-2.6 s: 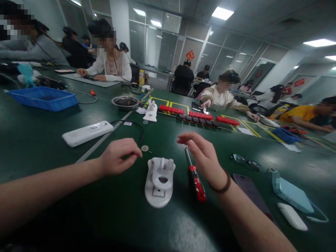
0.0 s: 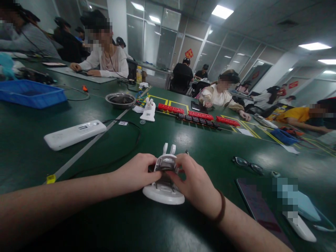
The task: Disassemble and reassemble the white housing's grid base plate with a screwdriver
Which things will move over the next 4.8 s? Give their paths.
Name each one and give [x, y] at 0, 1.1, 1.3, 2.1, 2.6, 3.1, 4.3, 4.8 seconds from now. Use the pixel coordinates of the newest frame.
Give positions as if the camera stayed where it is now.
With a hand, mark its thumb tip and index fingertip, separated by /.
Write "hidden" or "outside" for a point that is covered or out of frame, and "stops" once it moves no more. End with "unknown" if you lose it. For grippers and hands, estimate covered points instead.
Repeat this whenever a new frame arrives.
white housing with grid base: [164, 183] [171, 197] stops
red and black screwdriver: [187, 153] [187, 153] [187, 153] [218, 143] [304, 118] hidden hidden hidden
left hand: [161, 173]/[161, 176] [154, 153]/[149, 154] [149, 161]/[151, 155] [141, 160]/[146, 156] [150, 149]/[153, 154] [182, 117]/[180, 111] unknown
right hand: [172, 171]/[173, 169] [174, 171]/[172, 157] [189, 158]/[186, 159] [217, 134]/[216, 132] [264, 118]/[262, 105] unknown

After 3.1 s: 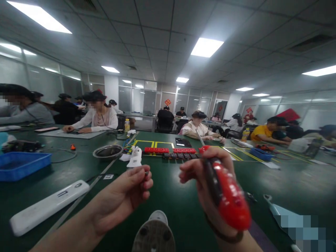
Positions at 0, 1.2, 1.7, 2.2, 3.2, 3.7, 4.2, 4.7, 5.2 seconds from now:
red and black screwdriver: hidden [187, 186] hidden hidden hidden hidden [269, 202] [255, 186] [244, 180]
small metal screw: hidden hidden hidden hidden [165, 186] [166, 186] [165, 184] [163, 180] [162, 179]
right hand: [193, 165]/[205, 155] [176, 168]/[196, 159] [187, 164]/[206, 153] [185, 172]/[202, 155] unknown

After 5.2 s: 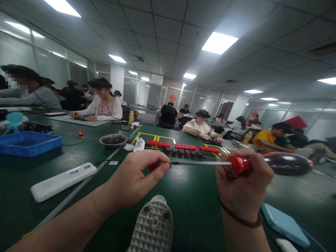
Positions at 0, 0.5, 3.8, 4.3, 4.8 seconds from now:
white housing with grid base: [153, 226] [153, 226] [154, 181] [158, 177] [163, 181]
small white forked bracket: hidden hidden [141, 151] [143, 153] [148, 163]
left hand: [167, 165]/[168, 168] [163, 149]/[161, 157] [147, 180]/[174, 162] [151, 170]/[173, 170] [161, 167]/[178, 179]

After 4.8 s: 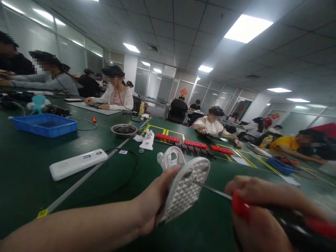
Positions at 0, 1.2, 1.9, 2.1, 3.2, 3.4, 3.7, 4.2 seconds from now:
white housing with grid base: [182, 183] [182, 189] [172, 212] [166, 211] [165, 206] [165, 188] [167, 180] [168, 170]
small white forked bracket: [161, 158] [171, 163] [167, 184] [166, 187] hidden hidden [198, 184] [198, 184]
red and black screwdriver: hidden [219, 153] [178, 179] [176, 176] stops
left hand: [177, 166]/[195, 181] [181, 185]/[188, 186] [167, 212]/[177, 186] [162, 211]/[169, 184] [160, 204]/[166, 174] [163, 186]/[164, 158] [161, 177]/[155, 147] [161, 170]/[166, 166]

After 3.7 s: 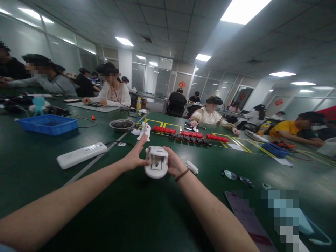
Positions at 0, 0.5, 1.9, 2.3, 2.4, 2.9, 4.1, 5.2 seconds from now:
white housing with grid base: [156, 162] [158, 154] [154, 206] [156, 195] [156, 195] [156, 195] [155, 210] [151, 208]
small white forked bracket: [192, 167] [192, 167] [192, 167] [192, 167] [192, 167] [192, 167] [164, 180] [152, 192]
left hand: [150, 159]/[147, 136] [154, 156]/[159, 152] [137, 194]/[129, 212] [129, 198]/[121, 220] unknown
right hand: [161, 147]/[155, 150] [162, 150]/[170, 144] [165, 188]/[164, 190] [173, 187]/[173, 189] [174, 187]/[174, 189] [178, 186]/[178, 186] [158, 177]/[160, 172] [158, 176]/[147, 168]

